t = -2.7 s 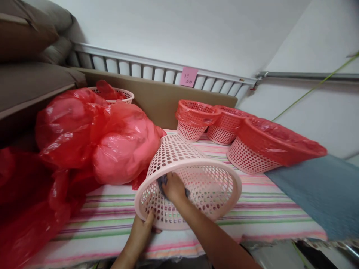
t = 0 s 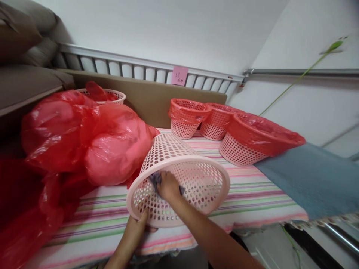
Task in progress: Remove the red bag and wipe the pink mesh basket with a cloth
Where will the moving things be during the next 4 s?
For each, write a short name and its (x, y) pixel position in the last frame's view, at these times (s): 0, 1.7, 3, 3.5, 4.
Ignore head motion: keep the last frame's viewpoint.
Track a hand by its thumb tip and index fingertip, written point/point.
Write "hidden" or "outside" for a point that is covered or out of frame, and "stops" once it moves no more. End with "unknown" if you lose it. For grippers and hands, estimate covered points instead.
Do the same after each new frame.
blue-gray cloth: (161, 184) (160, 211) (160, 209) (176, 171) (161, 177)
left hand: (153, 204)/(147, 197) (150, 204)/(146, 195) (155, 204)/(153, 200) (155, 205)/(159, 213) (152, 205)/(150, 201)
right hand: (160, 185)/(161, 175) (163, 215)/(162, 202) (163, 214)/(163, 201) (160, 159)/(160, 154) (162, 177)/(162, 166)

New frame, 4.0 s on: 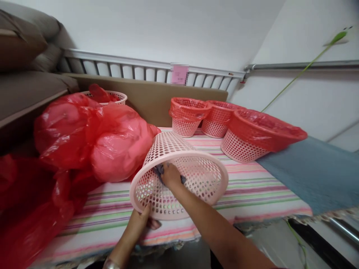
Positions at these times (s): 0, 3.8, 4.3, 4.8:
pink mesh basket: (177, 176) (172, 187) (174, 187) (176, 186)
blue-gray cloth: (163, 174) (168, 184) (165, 193) (162, 202)
left hand: (154, 200)/(153, 197) (163, 217)/(160, 217) (163, 217)/(157, 211) (165, 222)/(157, 212)

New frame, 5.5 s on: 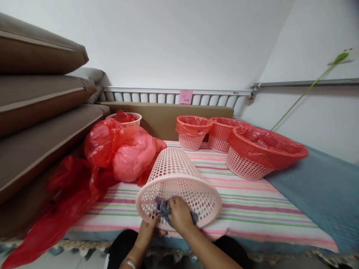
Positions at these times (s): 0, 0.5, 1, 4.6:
blue-gray cloth: (167, 209) (165, 211) (162, 212) (162, 188)
left hand: (160, 213)/(159, 210) (161, 212)/(159, 209) (161, 213)/(161, 211) (150, 206)/(148, 203)

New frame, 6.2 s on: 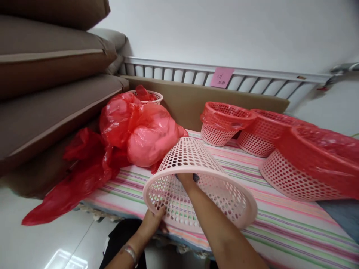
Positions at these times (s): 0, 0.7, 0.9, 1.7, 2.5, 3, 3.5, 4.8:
blue-gray cloth: (193, 177) (169, 216) (169, 210) hidden (167, 221) (180, 192) (179, 187) (176, 187)
left hand: (167, 205)/(166, 202) (163, 201)/(165, 198) (158, 198)/(158, 195) (160, 199)/(160, 196) (161, 201)/(163, 198) (173, 214)/(171, 209) (174, 213)/(173, 209) (162, 205)/(159, 198)
right hand: (177, 163)/(176, 157) (173, 224)/(171, 206) (176, 218)/(174, 203) unknown

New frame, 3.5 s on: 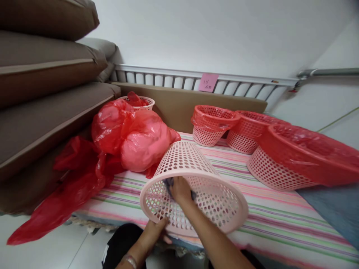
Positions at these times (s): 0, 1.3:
left hand: (170, 214)/(169, 211) (158, 208)/(155, 201)

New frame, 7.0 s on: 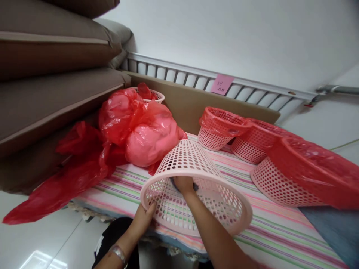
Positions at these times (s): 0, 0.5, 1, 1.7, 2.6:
blue-gray cloth: (181, 184) (172, 208) (193, 180) (169, 207) (173, 185)
left hand: (158, 201)/(160, 197) (166, 208)/(167, 201) (166, 206)/(167, 203) (158, 201)/(158, 199) (159, 202)/(158, 203)
right hand: (175, 173)/(176, 166) (178, 213)/(176, 201) (178, 164)/(177, 159) (174, 214)/(173, 201) (173, 184)/(173, 176)

